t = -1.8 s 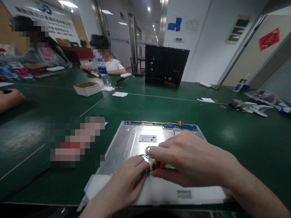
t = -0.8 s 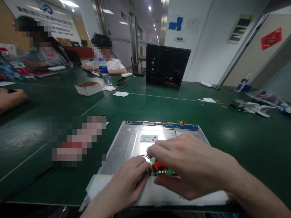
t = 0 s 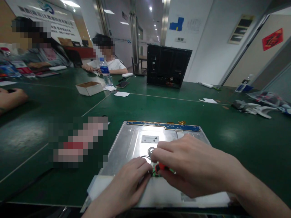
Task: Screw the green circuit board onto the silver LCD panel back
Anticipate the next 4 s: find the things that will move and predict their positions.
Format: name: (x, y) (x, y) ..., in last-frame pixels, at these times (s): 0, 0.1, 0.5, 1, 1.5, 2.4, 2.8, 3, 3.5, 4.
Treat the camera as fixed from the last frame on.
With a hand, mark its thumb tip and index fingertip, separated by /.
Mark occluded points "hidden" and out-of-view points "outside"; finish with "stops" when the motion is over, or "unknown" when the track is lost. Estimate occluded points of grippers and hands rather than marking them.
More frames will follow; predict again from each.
right hand: (164, 171)/(162, 168) (160, 168)/(162, 164) (171, 173)/(164, 171) (166, 179)/(162, 173) (167, 174)/(164, 171) (158, 169)/(161, 168) (155, 182)/(160, 167) (159, 170)/(162, 167) (158, 175)/(163, 168) (157, 180)/(163, 171)

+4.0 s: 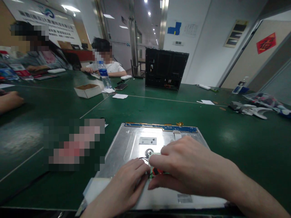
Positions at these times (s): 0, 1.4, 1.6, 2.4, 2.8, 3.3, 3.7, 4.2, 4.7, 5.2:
right hand: (152, 181)/(159, 172) (160, 173)/(158, 168) (154, 189)/(154, 172) (155, 174)/(158, 171) (150, 195)/(155, 169) (160, 177)/(155, 170) (157, 172)/(158, 169) (151, 187)/(157, 170) (155, 186)/(155, 168) (159, 177)/(156, 168)

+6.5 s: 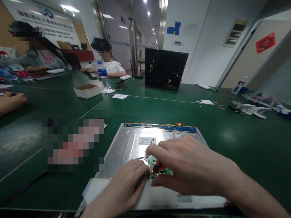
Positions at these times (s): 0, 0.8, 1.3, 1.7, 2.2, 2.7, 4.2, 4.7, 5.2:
right hand: (154, 179)/(154, 163) (155, 175)/(160, 164) (154, 180)/(155, 165) (159, 169)/(156, 164) (156, 171)/(156, 164) (156, 172)/(158, 164) (154, 174)/(157, 163) (151, 184)/(159, 166) (151, 188)/(154, 166)

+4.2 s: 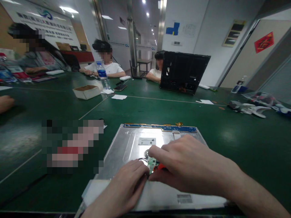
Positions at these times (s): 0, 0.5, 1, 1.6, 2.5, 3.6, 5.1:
right hand: (154, 175)/(156, 163) (151, 185)/(159, 166) (151, 188)/(154, 166) (155, 175)/(155, 167) (157, 174)/(154, 165) (156, 170)/(156, 164) (154, 168)/(154, 164)

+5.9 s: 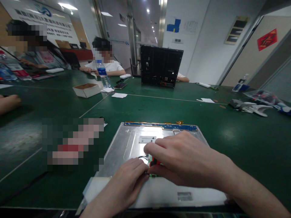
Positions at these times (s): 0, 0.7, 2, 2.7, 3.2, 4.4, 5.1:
red and black screwdriver: (155, 162) (157, 162) (154, 168) (153, 166) (154, 168) (150, 169) (155, 165)
left hand: (145, 175)/(151, 177) (146, 176)/(152, 175) (146, 176)/(151, 176) (146, 174)/(151, 176) (146, 174)/(151, 176) (146, 174)/(155, 172) (146, 174)/(150, 178)
right hand: (154, 166)/(153, 160) (156, 166)/(156, 162) (157, 170)/(153, 168) (154, 169)/(153, 166) (157, 173)/(153, 169) (155, 172)/(151, 169) (151, 170)/(155, 165)

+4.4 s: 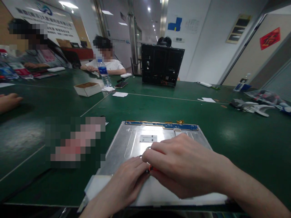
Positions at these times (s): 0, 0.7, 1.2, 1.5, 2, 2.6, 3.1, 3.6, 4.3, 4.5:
red and black screwdriver: (151, 168) (156, 164) (156, 164) (155, 167) (154, 166) (153, 165) (153, 164) (152, 165) (152, 164) (155, 164)
left hand: (146, 173)/(155, 171) (146, 173)/(151, 177) (145, 174)/(151, 177) (146, 173)/(150, 178) (148, 172)/(151, 177) (146, 172)/(151, 176) (148, 172)/(149, 178) (147, 170)/(150, 176) stops
right hand: (155, 172)/(152, 169) (151, 169)/(156, 165) (152, 168)/(156, 163) (152, 171)/(155, 167) (151, 168)/(154, 166) (155, 169)/(152, 166) (151, 168)/(154, 164) (152, 167)/(152, 165) (156, 167)/(153, 165) (155, 166)/(154, 163)

